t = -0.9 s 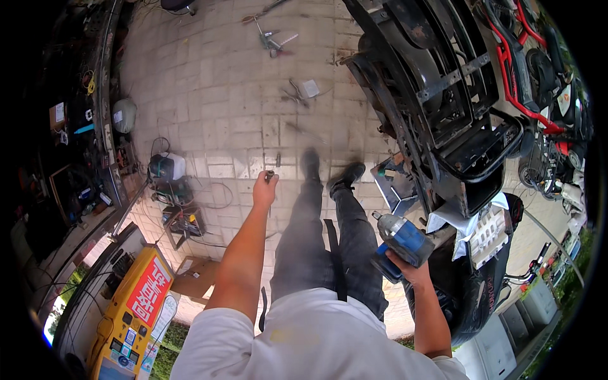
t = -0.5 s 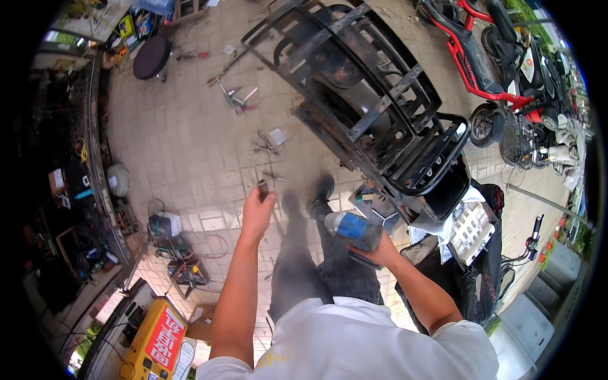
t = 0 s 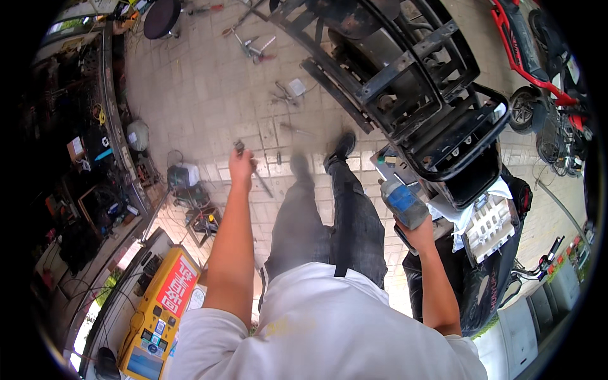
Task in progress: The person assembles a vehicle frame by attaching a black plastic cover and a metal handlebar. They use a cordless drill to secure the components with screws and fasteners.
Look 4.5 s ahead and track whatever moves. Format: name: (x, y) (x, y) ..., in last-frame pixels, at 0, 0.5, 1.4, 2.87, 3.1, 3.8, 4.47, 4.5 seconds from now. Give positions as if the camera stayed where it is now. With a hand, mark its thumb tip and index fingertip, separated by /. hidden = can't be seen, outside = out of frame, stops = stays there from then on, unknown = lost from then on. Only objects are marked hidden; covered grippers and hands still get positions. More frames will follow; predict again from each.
blue and grey cordless impact drill: (404, 204) (353, 178) (328, 190) (384, 144) (364, 126) (364, 131) (367, 125) (367, 125)
metal socket tool: (239, 148) (271, 173) hidden hidden hidden hidden hidden hidden
dark metal deep socket: (279, 158) (279, 158) (282, 175) (434, 136) hidden hidden hidden hidden
left hand: (250, 148)/(247, 149) (275, 172)/(272, 176) (292, 180)/(289, 173) (423, 135)/(416, 134) (405, 148)/(401, 136) (402, 154)/(402, 143) stops
right hand: (396, 220)/(403, 207) (341, 188)/(345, 181) (319, 200)/(322, 191) (361, 168)/(388, 159) (348, 126)/(369, 139) (355, 118)/(373, 138) (350, 120)/(364, 124) (351, 120)/(364, 123)

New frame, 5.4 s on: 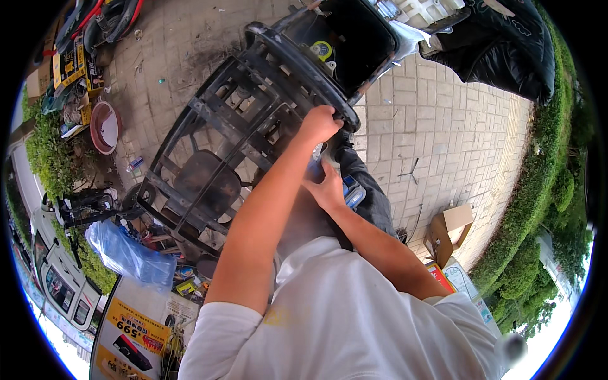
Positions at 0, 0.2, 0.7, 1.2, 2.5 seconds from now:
blue and grey cordless impact drill: (316, 171) (315, 170) (315, 172) (315, 178) (244, 101)
left hand: (342, 124)/(334, 117) (340, 123)/(334, 117) (341, 118)/(336, 120) (335, 117)/(335, 119) (260, 66)/(243, 60)
right hand: (305, 180)/(321, 161) (306, 182)/(320, 164) (308, 188)/(324, 163) (328, 198)/(335, 171) (237, 124)/(252, 95)

